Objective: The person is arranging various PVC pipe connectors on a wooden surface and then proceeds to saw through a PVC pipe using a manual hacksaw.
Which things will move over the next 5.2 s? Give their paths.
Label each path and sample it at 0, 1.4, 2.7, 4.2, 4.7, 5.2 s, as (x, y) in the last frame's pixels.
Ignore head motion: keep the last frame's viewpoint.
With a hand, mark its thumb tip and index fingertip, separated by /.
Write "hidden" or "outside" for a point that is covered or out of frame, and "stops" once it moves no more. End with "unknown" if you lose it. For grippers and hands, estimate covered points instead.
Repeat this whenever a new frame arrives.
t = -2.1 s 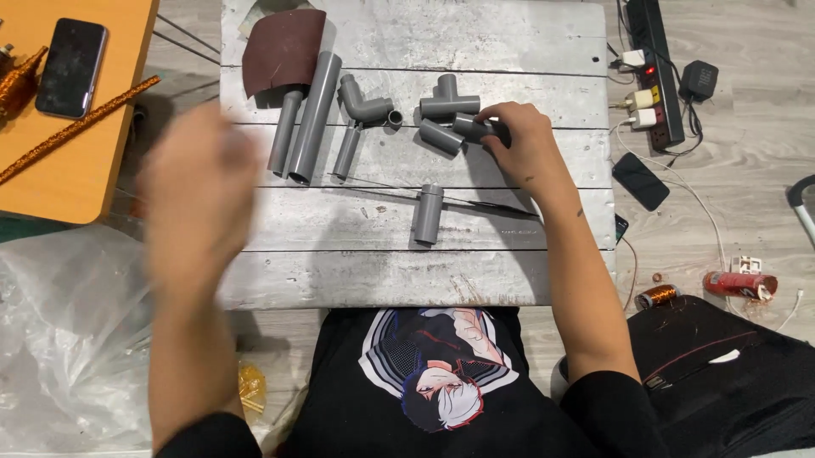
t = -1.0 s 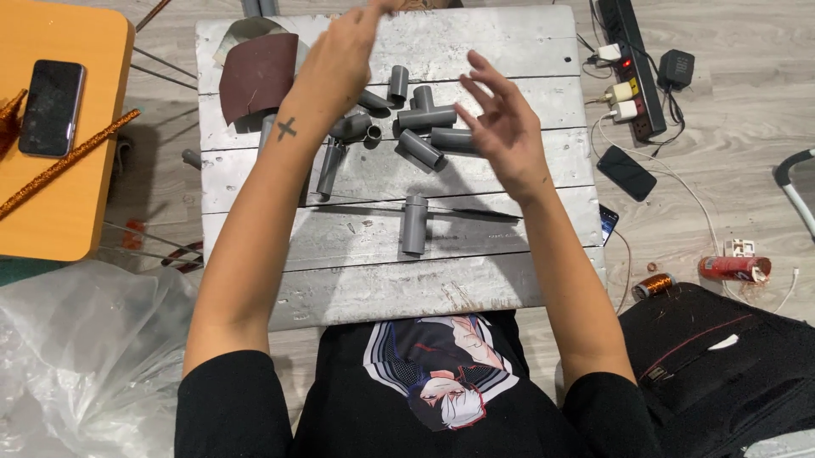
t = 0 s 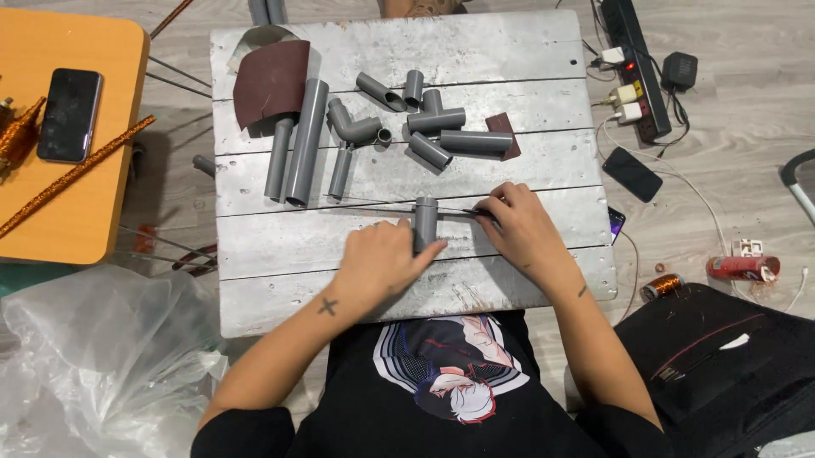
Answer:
small hand hacksaw: (441, 211) (393, 131) (378, 130) (389, 87) (381, 94) (375, 108)
gray PVC pipe with a saw groove: (425, 224) (358, 121) (291, 76) (324, 75) (318, 80) (287, 83)
left hand: (440, 245)/(398, 248) (343, 128)/(347, 133) (309, 89)/(280, 83) (342, 81)/(320, 65) (333, 88)/(320, 84) (295, 96)/(290, 114)
right hand: (481, 219)/(480, 209) (408, 175)/(418, 181) (418, 172)/(418, 174) (447, 126)/(441, 89) (434, 133)/(431, 95) (428, 151)/(419, 126)

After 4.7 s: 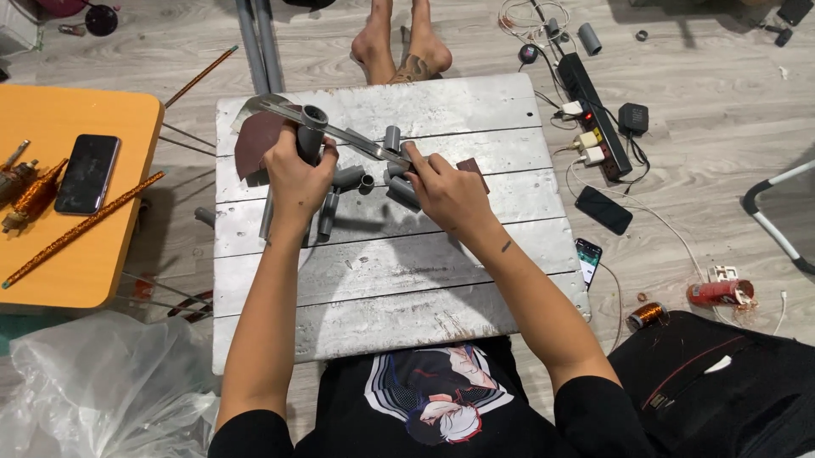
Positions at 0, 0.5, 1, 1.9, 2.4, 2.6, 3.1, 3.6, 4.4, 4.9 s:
small hand hacksaw: (363, 144) (359, 156) (351, 152) (353, 157) (350, 154) (358, 162) stops
gray PVC pipe with a saw groove: (309, 135) (284, 138) (332, 153) (311, 149) (361, 167) (307, 149) (349, 166) (298, 147) (346, 164) (338, 157)
left hand: (323, 141)/(311, 137) (290, 149)/(286, 164) (323, 168)/(319, 178) (320, 168)/(313, 179) (366, 182)/(364, 190) (332, 160)/(326, 165) (360, 183)/(357, 186) (331, 170)/(330, 174) (355, 179)/(349, 187) (353, 174)/(345, 180)
right hand: (411, 175)/(406, 144) (407, 191)/(398, 170) (394, 189)/(395, 178) (405, 186)/(406, 186) (396, 185)/(405, 185) (406, 186)/(413, 185) (399, 188)/(405, 187) (407, 183)/(411, 184) (400, 186)/(401, 185) (399, 189)/(405, 187)

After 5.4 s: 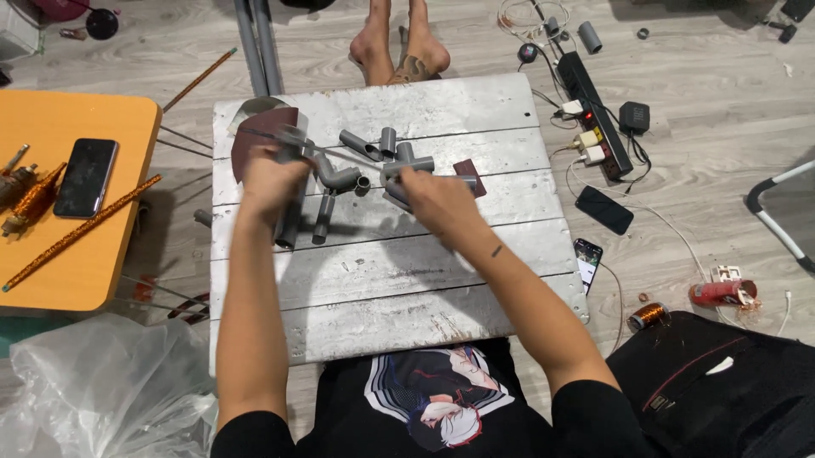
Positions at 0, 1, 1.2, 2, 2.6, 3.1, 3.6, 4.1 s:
small hand hacksaw: (350, 158) (354, 154) (352, 156) (357, 154) (354, 165) (351, 158) (356, 155) (363, 139)
gray PVC pipe with a saw groove: (288, 146) (292, 149) (274, 149) (292, 148) (323, 160) (325, 155) (327, 148) (337, 127)
left hand: (318, 165)/(313, 171) (314, 169)/(311, 173) (316, 164)/(310, 170) (331, 168)/(325, 173) (341, 177)/(334, 185) (349, 173)/(342, 183) (335, 158)/(318, 144) (317, 139)/(329, 135)
right hand: (407, 186)/(406, 184) (407, 173)/(408, 173) (407, 173)/(407, 174) (412, 172)/(410, 170) (405, 176)/(402, 173) (404, 178)/(404, 174) (395, 193)/(392, 183) (390, 192)/(397, 203)

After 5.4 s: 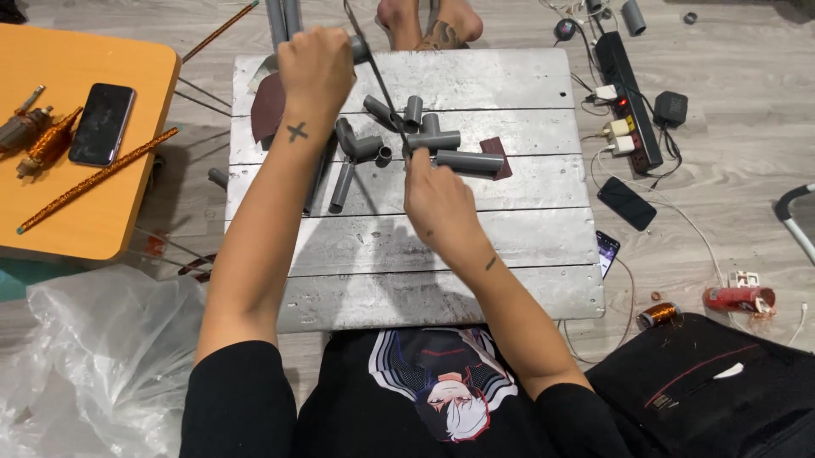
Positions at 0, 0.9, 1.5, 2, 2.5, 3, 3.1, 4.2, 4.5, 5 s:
small hand hacksaw: (392, 111) (376, 102) (389, 99) (388, 107) (394, 111) (405, 85) (388, 91) (401, 96) (400, 116) (388, 89)
gray PVC pipe with a saw groove: (344, 53) (332, 61) (355, 77) (347, 66) (347, 68) (380, 97) (354, 70) (376, 92) (355, 78) (355, 84)
left hand: (319, 50)/(332, 64) (314, 64)/(325, 72) (337, 74)/(344, 94) (332, 73)/(340, 83) (323, 79)/(334, 85) (360, 95)/(368, 105) (339, 73)/(345, 78) (353, 92)/(360, 101) (341, 85)/(343, 88) (369, 102)/(350, 100)
right hand: (412, 161)/(418, 181) (412, 166)/(406, 173) (408, 153)/(408, 167) (424, 170)/(413, 176) (415, 168)/(415, 181) (414, 127)/(417, 143) (415, 151)/(410, 167) (425, 152)/(424, 161) (436, 179)/(430, 185) (429, 133)/(439, 124)

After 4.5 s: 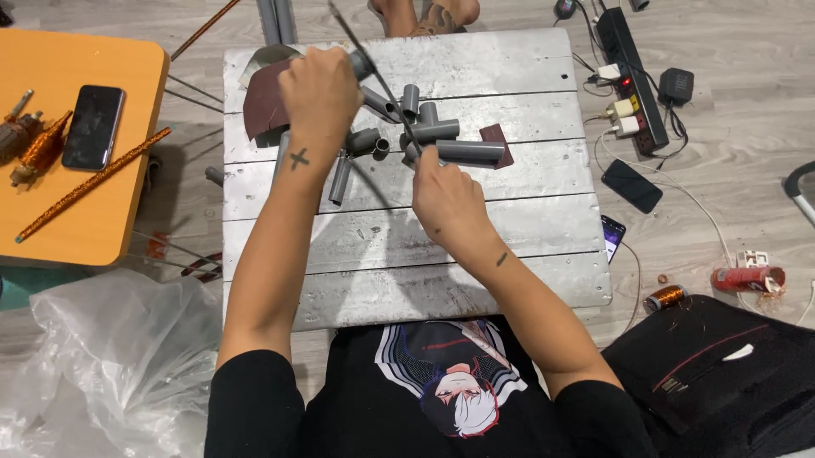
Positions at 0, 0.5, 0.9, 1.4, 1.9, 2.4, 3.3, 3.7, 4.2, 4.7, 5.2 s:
small hand hacksaw: (396, 108) (383, 80) (392, 127) (397, 139) (399, 123) (400, 125) (391, 119) (383, 121) (415, 57) (427, 47) (400, 67)
gray PVC pipe with a saw groove: (349, 69) (349, 76) (362, 122) (365, 131) (359, 123) (351, 123) (344, 121) (339, 100) (383, 2) (397, 9) (375, 37)
left hand: (334, 77)/(337, 79) (363, 94)/(345, 93) (393, 150)/(385, 136) (384, 150)/(386, 136) (373, 138)/(366, 127) (372, 124)/(360, 129) (371, 121)/(351, 136) (356, 112)/(330, 104) (360, 5)/(368, 18) (387, 23)/(385, 13) (361, 43)/(362, 32)
right hand: (435, 173)/(429, 178) (426, 125)/(437, 115) (443, 131)/(434, 106) (448, 138)/(434, 111) (451, 130)/(440, 105) (447, 136)/(439, 111) (440, 141)/(434, 118) (427, 184)/(430, 167) (432, 128)/(435, 136) (447, 117)/(450, 125) (416, 124)/(417, 138)

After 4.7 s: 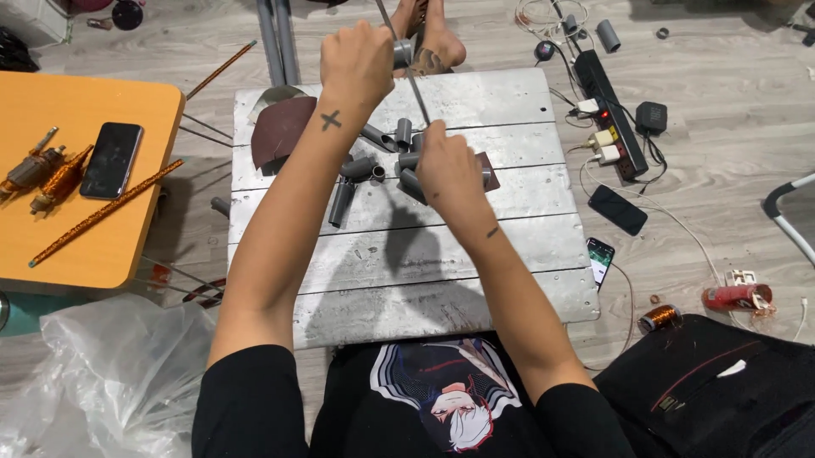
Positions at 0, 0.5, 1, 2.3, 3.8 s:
small hand hacksaw: (414, 85) (391, 102) (395, 118) (395, 109) (382, 112)
gray PVC pipe with a saw groove: (388, 55) (369, 78) (368, 85) (373, 90) (363, 109)
left hand: (380, 66)/(378, 58) (357, 84)/(358, 75) (358, 93)/(358, 79) (355, 87)/(362, 98) (348, 107)/(352, 108)
right hand: (434, 144)/(438, 152) (407, 151)/(409, 164) (412, 163)/(415, 178) (421, 180)/(412, 183) (407, 166)/(404, 172)

